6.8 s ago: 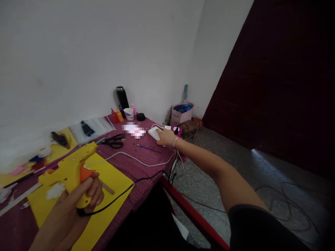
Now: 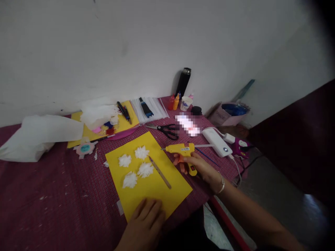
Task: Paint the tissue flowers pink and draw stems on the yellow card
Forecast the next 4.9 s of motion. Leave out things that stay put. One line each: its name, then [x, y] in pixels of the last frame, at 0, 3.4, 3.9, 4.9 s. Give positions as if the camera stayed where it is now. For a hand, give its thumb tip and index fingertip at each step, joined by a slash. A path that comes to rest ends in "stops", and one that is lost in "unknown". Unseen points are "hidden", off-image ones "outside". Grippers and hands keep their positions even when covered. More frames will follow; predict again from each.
yellow hot glue gun: [184, 152] hidden [216, 133] [216, 133]
left hand: [161, 225]/[166, 215] [111, 171]/[112, 161] [114, 172]/[116, 164] [114, 169]/[118, 164]
right hand: [181, 158]/[175, 161] [199, 131]/[198, 122] [185, 111]/[185, 111] [127, 117]/[130, 114]

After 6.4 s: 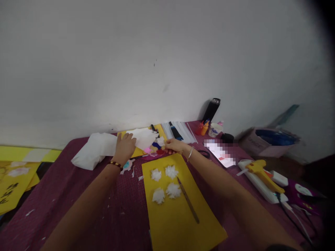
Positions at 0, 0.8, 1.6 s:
clear flower-shaped paint palette: [155, 148] [175, 149] [210, 187]
flat white tissue sheet: [141, 137] [130, 144] [149, 144]
left hand: [134, 144]/[136, 142] [118, 152]/[117, 147] [209, 171]/[206, 175]
right hand: [161, 147]/[161, 148] [184, 151]/[187, 150] [213, 186]/[219, 187]

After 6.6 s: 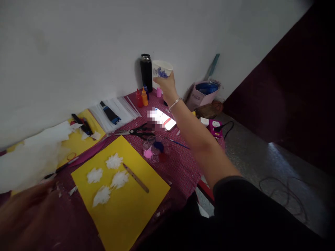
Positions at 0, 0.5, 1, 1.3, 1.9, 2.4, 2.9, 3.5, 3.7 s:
clear flower-shaped paint palette: [156, 149] [157, 150] [163, 152] [167, 151] [170, 148] stops
white paper cup with blue print: hidden [185, 136] [181, 157] [182, 160] [185, 159] [183, 158] [183, 158] [184, 156] [195, 149]

